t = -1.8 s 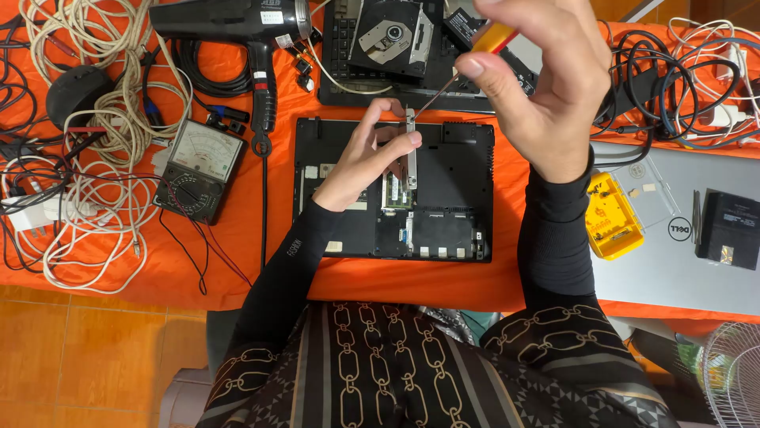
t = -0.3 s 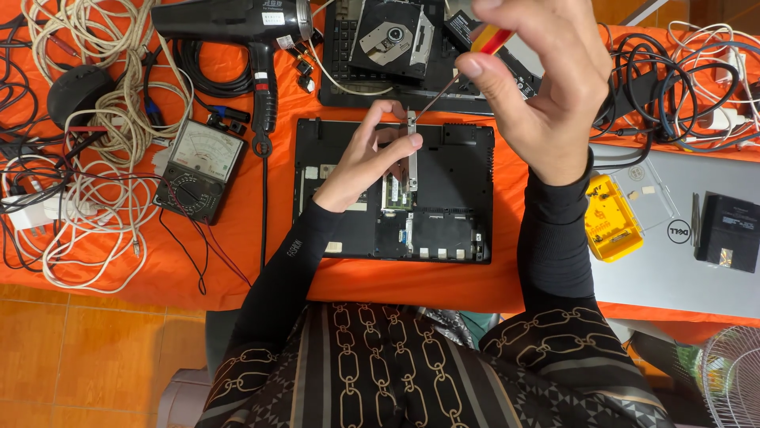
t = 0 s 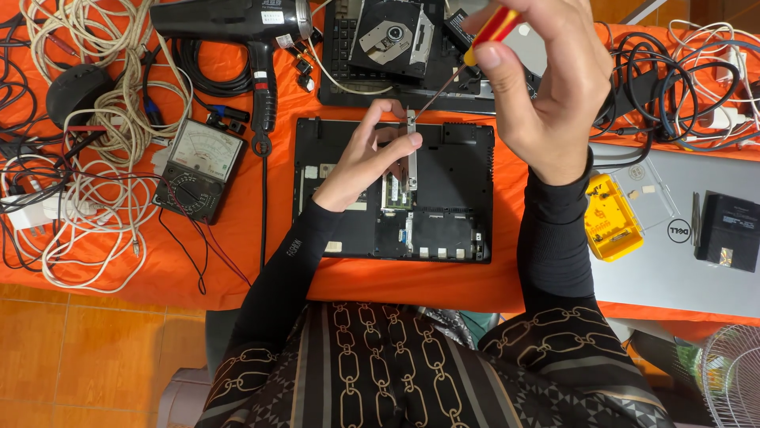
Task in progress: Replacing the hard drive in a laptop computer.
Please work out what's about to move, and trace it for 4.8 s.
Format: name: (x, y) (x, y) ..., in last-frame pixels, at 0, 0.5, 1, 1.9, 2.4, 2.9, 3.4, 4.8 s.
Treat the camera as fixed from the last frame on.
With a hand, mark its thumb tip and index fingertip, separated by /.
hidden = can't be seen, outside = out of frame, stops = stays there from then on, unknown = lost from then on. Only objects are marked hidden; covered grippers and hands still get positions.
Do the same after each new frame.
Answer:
right hand: (478, 39)/(503, 3) (471, 45)/outside (462, 47)/(487, 6) (458, 49)/(484, 3) (472, 51)/(484, 12) (478, 51)/(484, 5) (476, 40)/outside (465, 57)/(472, 10)

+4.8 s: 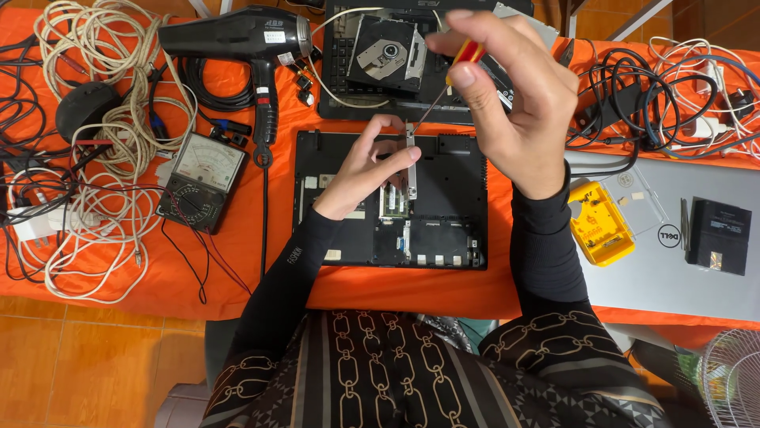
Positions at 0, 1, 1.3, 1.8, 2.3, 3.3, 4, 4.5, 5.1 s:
red and yellow screwdriver: (448, 87) (451, 83) (452, 77) (455, 77) (456, 75) (459, 72) (546, 94) (514, 220) (511, 201)
SSD in metal caddy: (411, 162) (411, 159) (409, 159) (409, 157) (406, 156) (399, 149) (359, 108) (356, 109) (376, 118)
left hand: (415, 154)/(408, 131) (414, 151)/(406, 128) (412, 150)/(404, 128) (413, 150)/(404, 128) (411, 147)/(400, 127) (400, 141)/(389, 112) (332, 100)/(344, 66) (316, 94)/(352, 68) (341, 103)/(365, 66)
right hand: (454, 65)/(458, 24) (457, 52)/(473, 23) (461, 50)/(475, 10) (464, 48)/(481, 11) (471, 45)/(490, 10) (476, 47)/outside (582, 111)/(635, 115) (510, 236)/(514, 222) (432, 179)/(458, 126)

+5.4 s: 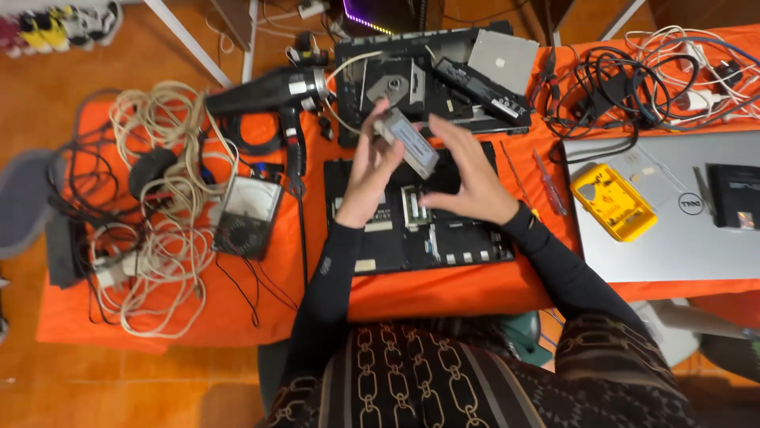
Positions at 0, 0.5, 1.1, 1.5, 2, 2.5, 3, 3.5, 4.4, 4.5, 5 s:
SSD in metal caddy: (407, 143) (423, 145) (306, 127) (287, 119) (363, 131) (380, 133) (394, 136) (398, 147) (404, 154) stops
small black drive connector: hidden hidden hidden hidden hidden hidden (457, 105) (454, 136) (454, 142) (456, 143) (448, 143)
left hand: (395, 145)/(385, 101) (432, 178)/(417, 110) (274, 129)/(302, 95) (255, 133)/(279, 102) (333, 127)/(358, 101) (350, 127)/(378, 104) (412, 167)/(387, 115) (415, 170)/(393, 119) (415, 179)/(402, 124) stops
right hand: (419, 200)/(434, 120) (424, 183)/(442, 128) (422, 181)/(420, 148) (422, 183)/(415, 171) (466, 102)/(468, 89) (458, 106)/(463, 91) (461, 111)/(464, 104) (459, 143)/(460, 123) (455, 149)/(451, 136) (457, 149)/(451, 138) (458, 145)/(447, 142)

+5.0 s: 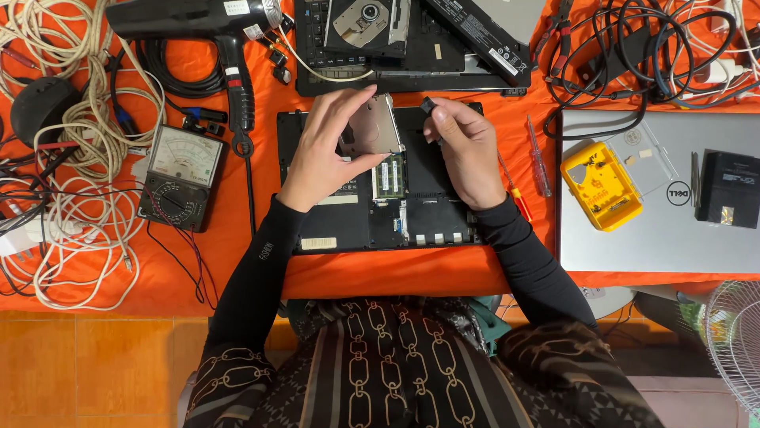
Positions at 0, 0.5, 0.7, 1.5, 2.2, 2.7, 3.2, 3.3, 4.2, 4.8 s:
SSD in metal caddy: (370, 127) (370, 127) (369, 126) (385, 146) (393, 165) (393, 165) (391, 163) (390, 164) (383, 153) (388, 151)
small black drive connector: (429, 107) (425, 122) (430, 118) (441, 110) (412, 129) (410, 130) (408, 129) (408, 129) (395, 113) (397, 112)
left hand: (383, 158)/(372, 89) (379, 155)/(371, 89) (378, 156)/(370, 88) (366, 137)/(400, 117) (375, 139)/(418, 151) (375, 138)/(414, 161) (377, 136)/(413, 164) (377, 137)/(411, 170) (366, 128)/(387, 92) (380, 142)/(389, 102)
right hand: (441, 114)/(428, 105) (434, 121)/(413, 121) (440, 118)/(422, 119) (446, 122)/(440, 106) (423, 136)/(412, 119) (421, 138)/(412, 122) (416, 138)/(411, 120) (416, 139)/(410, 122) (378, 205)/(404, 99) (385, 193)/(404, 98)

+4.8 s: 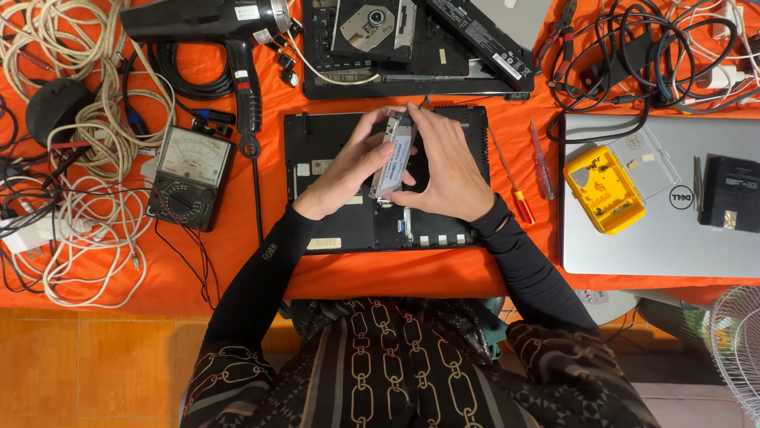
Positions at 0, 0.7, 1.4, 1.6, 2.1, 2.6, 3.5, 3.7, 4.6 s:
SSD in metal caddy: (394, 156) (386, 144) (438, 109) (442, 106) (435, 120) (430, 124) (431, 126) (431, 125) (437, 122)
small black drive connector: (404, 118) (397, 108) (391, 99) (396, 94) (390, 119) (386, 128) (387, 127) (386, 125) (393, 120)
left hand: (388, 146)/(396, 109) (380, 133)/(370, 74) (379, 120)/(383, 96) (385, 122)/(389, 99) (388, 129)/(397, 115) (376, 124)/(376, 88) (375, 125)/(362, 74) (374, 125)/(358, 65) (369, 117)/(374, 89)
right hand: (390, 197)/(411, 104) (382, 196)/(396, 108) (452, 121)/(438, 116) (456, 116)/(440, 112) (453, 120)/(438, 117) (451, 124)/(434, 122) (452, 128)/(434, 122) (453, 126)/(434, 121) (457, 122)/(444, 124)

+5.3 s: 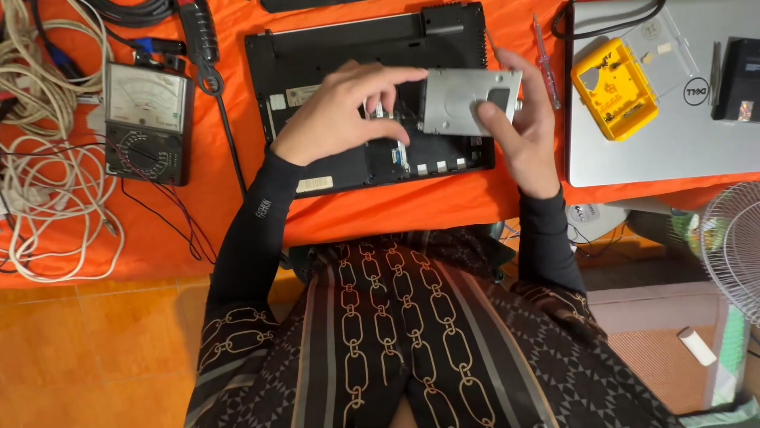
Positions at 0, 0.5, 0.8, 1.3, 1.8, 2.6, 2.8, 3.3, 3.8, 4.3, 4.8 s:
SSD in metal caddy: (470, 102) (459, 147) (456, 151) (449, 153) (448, 151) (448, 154) (448, 154) (445, 152) (446, 151) (445, 150) (442, 143)
small black drive connector: (423, 100) (416, 145) (414, 148) (409, 156) (409, 152) (409, 155) (408, 155) (406, 151) (407, 149) (408, 148) (402, 144)
left hand: (408, 142)/(426, 80) (417, 182)/(435, 118) (418, 186)/(415, 124) (417, 187)/(403, 127) (417, 181)/(406, 126) (416, 190)/(406, 132) (414, 192)/(405, 132) (409, 175)/(402, 132) (406, 170)/(401, 133) (409, 165)/(400, 132) (419, 171)/(430, 120)
right hand: (481, 110)/(501, 57) (468, 153)/(484, 118) (465, 157)/(479, 123) (456, 158)/(470, 120) (447, 182)/(467, 123) (448, 182)/(465, 129) (447, 183)/(463, 129) (448, 182)/(460, 124) (448, 181)/(458, 123) (451, 178)/(462, 121) (459, 164)/(485, 109)

